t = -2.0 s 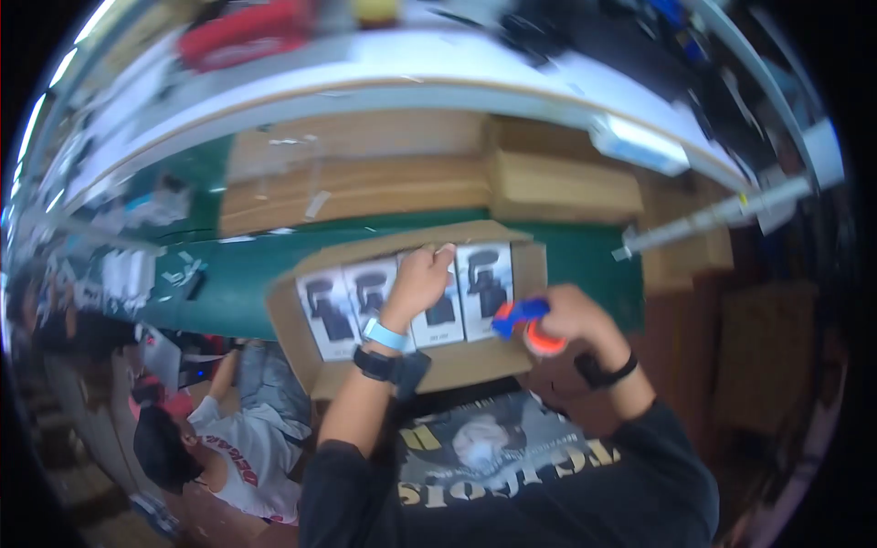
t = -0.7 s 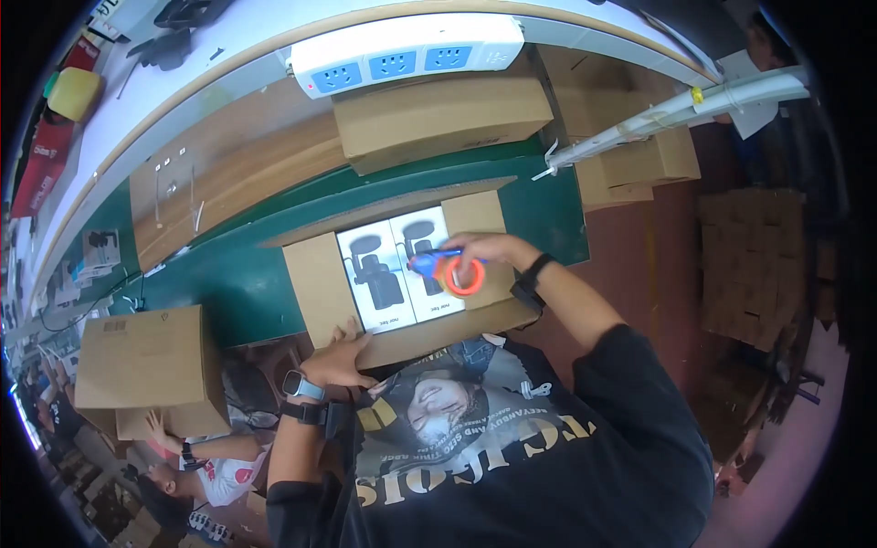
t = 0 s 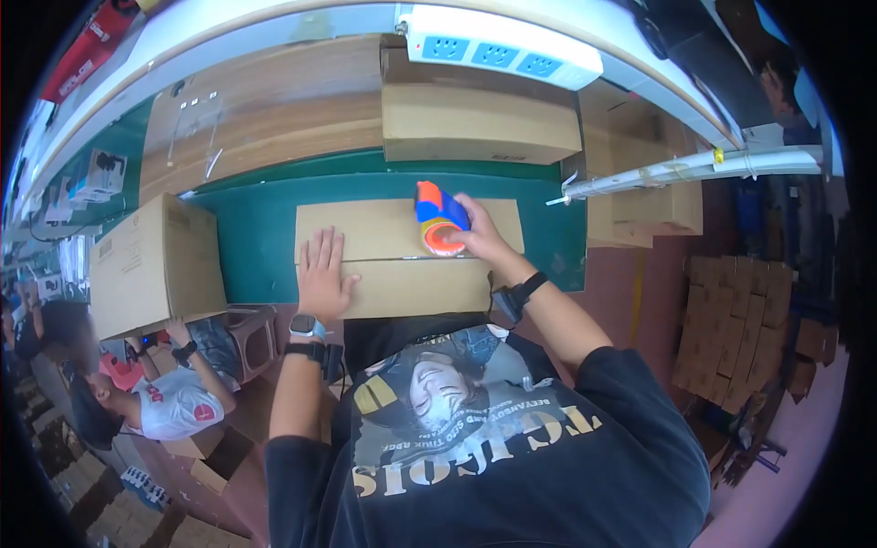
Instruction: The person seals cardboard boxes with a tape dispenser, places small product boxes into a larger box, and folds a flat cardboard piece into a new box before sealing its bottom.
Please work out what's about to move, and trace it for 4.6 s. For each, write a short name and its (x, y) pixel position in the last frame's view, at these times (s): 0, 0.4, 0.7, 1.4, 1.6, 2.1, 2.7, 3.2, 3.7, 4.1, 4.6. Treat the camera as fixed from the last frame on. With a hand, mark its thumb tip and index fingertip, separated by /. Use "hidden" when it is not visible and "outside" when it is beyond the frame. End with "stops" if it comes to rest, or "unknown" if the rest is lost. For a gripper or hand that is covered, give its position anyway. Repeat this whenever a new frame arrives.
blue and orange tape dispenser: (440, 222) (413, 257) (414, 261) (377, 260) (373, 265) (401, 264) (522, 253) (541, 219) (512, 211) (513, 324) (511, 334)
cardboard carton of product boxes: (404, 258) (405, 258) (405, 258) (428, 266) (423, 268) (408, 255) (430, 249) (423, 251) stops
left hand: (354, 269)/(333, 230) (367, 254)/(353, 236) (379, 251)/(396, 256) (322, 270)/(325, 272) (319, 277)/(314, 264) (331, 291)/(333, 231) (479, 269)/(502, 259) (481, 290)/(507, 274) (465, 317)/(497, 285) (478, 306)/(514, 300) (476, 303)/(510, 297)
right hand: (446, 231)/(447, 211) (435, 266)/(426, 245) (435, 268)/(427, 247) (402, 270)/(391, 246) (398, 278)/(382, 246) (432, 283)/(403, 262) (529, 273)/(528, 263) (549, 207)/(544, 201) (511, 204)/(514, 200) (506, 340)/(515, 327) (507, 350)/(518, 335)

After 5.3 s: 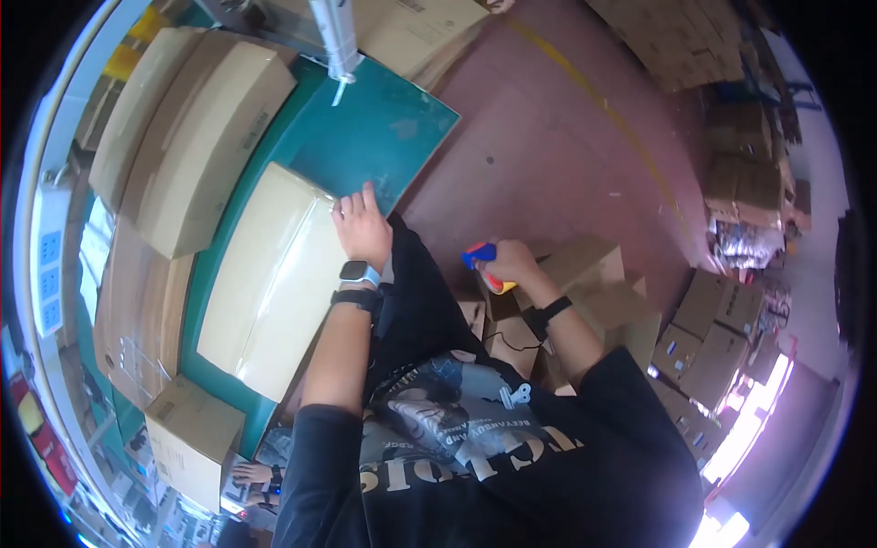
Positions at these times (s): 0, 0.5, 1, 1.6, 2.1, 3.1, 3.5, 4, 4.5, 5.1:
blue and orange tape dispenser: (488, 266) (264, 161) (382, 376) (306, 194) (434, 243) (509, 284) (363, 233) (337, 219) (182, 62) (184, 87)
cardboard carton of product boxes: (274, 281) (297, 275) (304, 304) (342, 309) (339, 310) (330, 307) (329, 291) (323, 296) (213, 240) hidden
left hand: (376, 212)/(373, 200) (341, 320)/(349, 319) (240, 301)/(234, 322) (324, 248)/(280, 247) (320, 247)/(278, 244) (326, 201)/(320, 187) (302, 296)/(266, 287) (260, 387)/(276, 391) (130, 333)/(144, 340) (58, 234)/(64, 243)
right hand: (487, 264)/(494, 258) (273, 152)/(268, 151) (392, 351)/(377, 350) (316, 187)/(305, 179) (442, 252)/(426, 225) (511, 282)/(514, 265) (382, 239)/(370, 220) (362, 222)/(348, 205) (219, 71)/(207, 56) (146, 45)/(145, 32)

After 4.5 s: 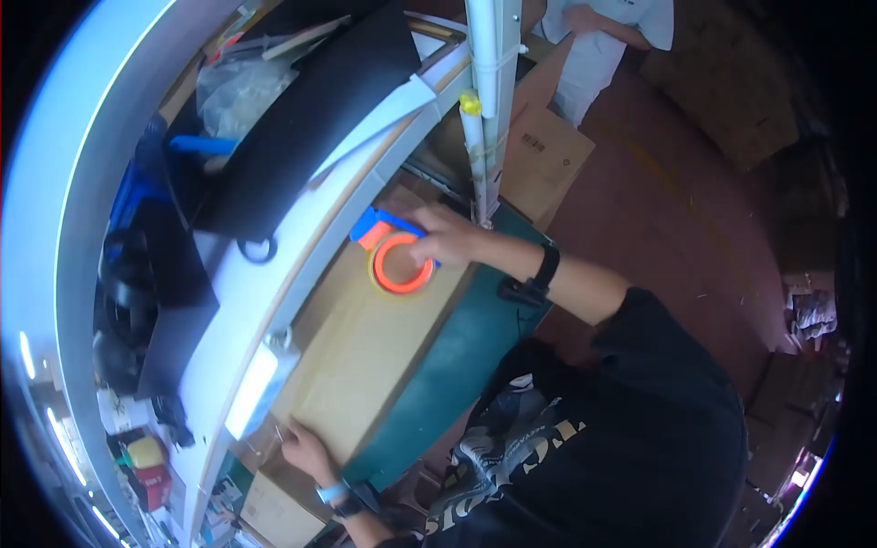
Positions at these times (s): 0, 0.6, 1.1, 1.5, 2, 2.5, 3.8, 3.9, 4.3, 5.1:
blue and orange tape dispenser: (393, 252) (375, 251) (364, 250) (499, 324) (501, 334) stops
cardboard carton of product boxes: (363, 349) hidden hidden hidden (267, 187) stops
left hand: (284, 416)/(293, 421) (204, 312)/(207, 318) (261, 276)/(257, 280) (389, 370)/(359, 362) (386, 413)/(388, 410) (460, 405)/(459, 402) (524, 431)/(515, 427) (528, 426)/(518, 422) stops
right hand: (409, 245)/(388, 218) (312, 177)/(305, 158) (367, 259)/(372, 249) (501, 326)/(507, 320) (506, 336)/(510, 323) (545, 213)/(546, 215) (533, 193)/(533, 195) (535, 191)/(536, 194) (534, 191)/(535, 194) (547, 199)/(547, 202)

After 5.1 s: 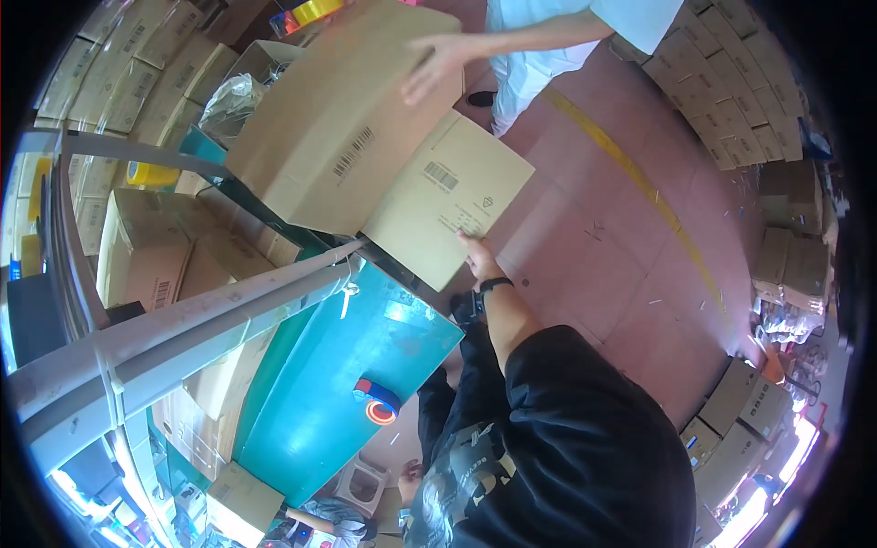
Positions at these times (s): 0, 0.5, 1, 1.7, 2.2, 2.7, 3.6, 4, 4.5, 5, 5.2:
blue and orange tape dispenser: (377, 403) (374, 400) (364, 402) outside (343, 545) (302, 517) (304, 540) stops
flattened cardboard carton: (447, 196) (499, 235) (639, 418) (442, 406) (393, 399) (432, 371) (387, 353) (372, 356) (405, 358) (443, 346) (443, 346)
cardboard carton of product boxes: (244, 503) (244, 503) (244, 503) (244, 503) (244, 503) (244, 503) (244, 503) (244, 503) (244, 503) (252, 524) (254, 527)
left hand: (417, 467)/(413, 460) (402, 402)/(373, 397) (384, 387)/(347, 380) (347, 539)/(326, 533) (356, 528)/(325, 531) (323, 492)/(308, 505) (345, 494)/(336, 496) (348, 495)/(344, 491) (327, 530)/(322, 529) outside outside
right hand: (456, 228)/(459, 228) (648, 362)/(650, 346) (685, 547)/(715, 511) (582, 490)/(575, 451) (499, 399)/(514, 375) (533, 388)/(539, 374) (472, 400)/(458, 387) (402, 487)/(372, 450) (406, 496)/(378, 463) outside/(293, 532) (293, 543)/(277, 526)

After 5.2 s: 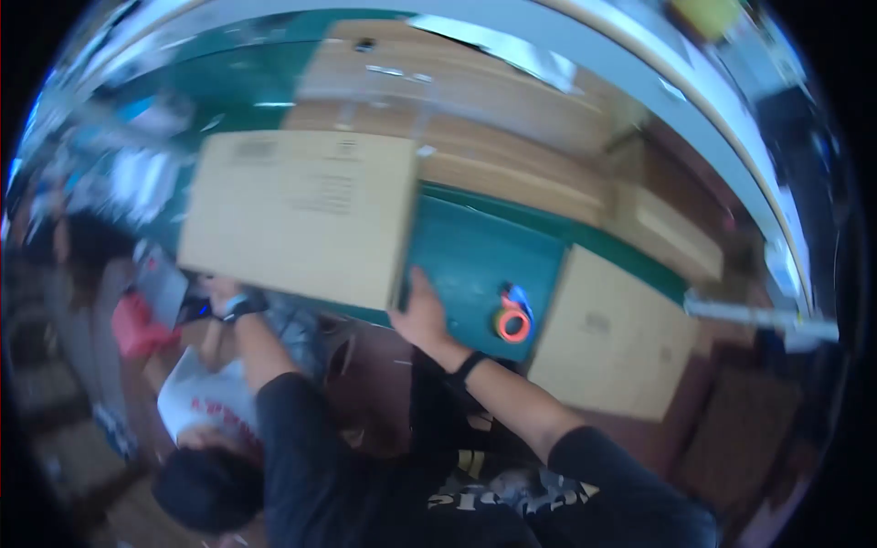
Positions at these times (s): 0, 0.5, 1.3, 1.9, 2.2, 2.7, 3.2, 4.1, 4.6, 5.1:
blue and orange tape dispenser: (513, 316) (513, 316) (513, 316) (513, 316) (513, 316) (513, 316) (462, 310) (675, 311) (665, 347) (633, 378)
cardboard carton of product boxes: (302, 219) (371, 249) (656, 380) (633, 367) (627, 373) (625, 363) (626, 359) (616, 365) (613, 368) (621, 369)
left hand: (223, 265)/(212, 270) (197, 256)/(194, 265) (593, 316)/(570, 313) (558, 411)/(562, 371) (584, 361)/(597, 325) (597, 347)/(594, 310) (610, 360)/(609, 322) (591, 346)/(596, 313) (588, 344)/(593, 314) (628, 360)/(626, 364)
right hand: (390, 305)/(419, 268) (483, 239)/(491, 243) (711, 395)/(707, 395) (671, 383)/(661, 370) (651, 377)/(662, 350) (632, 375)/(640, 352) (474, 312)/(479, 308) (683, 322)/(683, 303) (668, 357)/(673, 339) (635, 386)/(646, 371)

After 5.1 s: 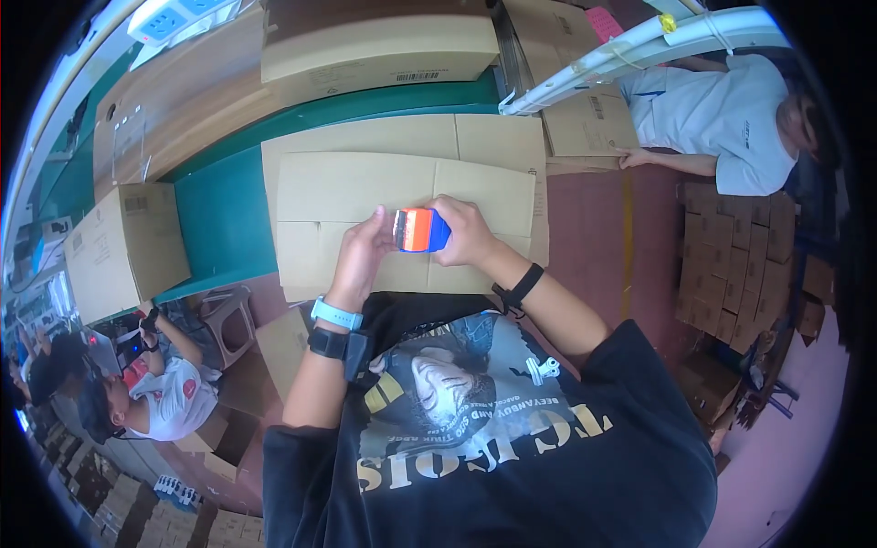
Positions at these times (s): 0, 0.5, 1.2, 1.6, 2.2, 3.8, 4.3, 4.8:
blue and orange tape dispenser: (421, 229) (364, 220) (331, 222) (476, 240) (562, 249) (533, 141) (532, 139) (518, 129)
cardboard carton of product boxes: (404, 223) (404, 223) (417, 225) (446, 215) (480, 220) (443, 196) (438, 201) (432, 208)
left hand: (378, 212)/(396, 216) (290, 216)/(293, 218) (287, 254)/(269, 218) (322, 261)/(334, 189) (490, 268)/(519, 248) (484, 254)/(504, 202) unknown
right hand: (428, 238)/(425, 214) (391, 235)/(387, 206) (351, 245)/(334, 200) (479, 266)/(469, 241) (535, 254)/(535, 250) (529, 130)/(524, 127) (527, 128)/(523, 124) (505, 124)/(509, 118)

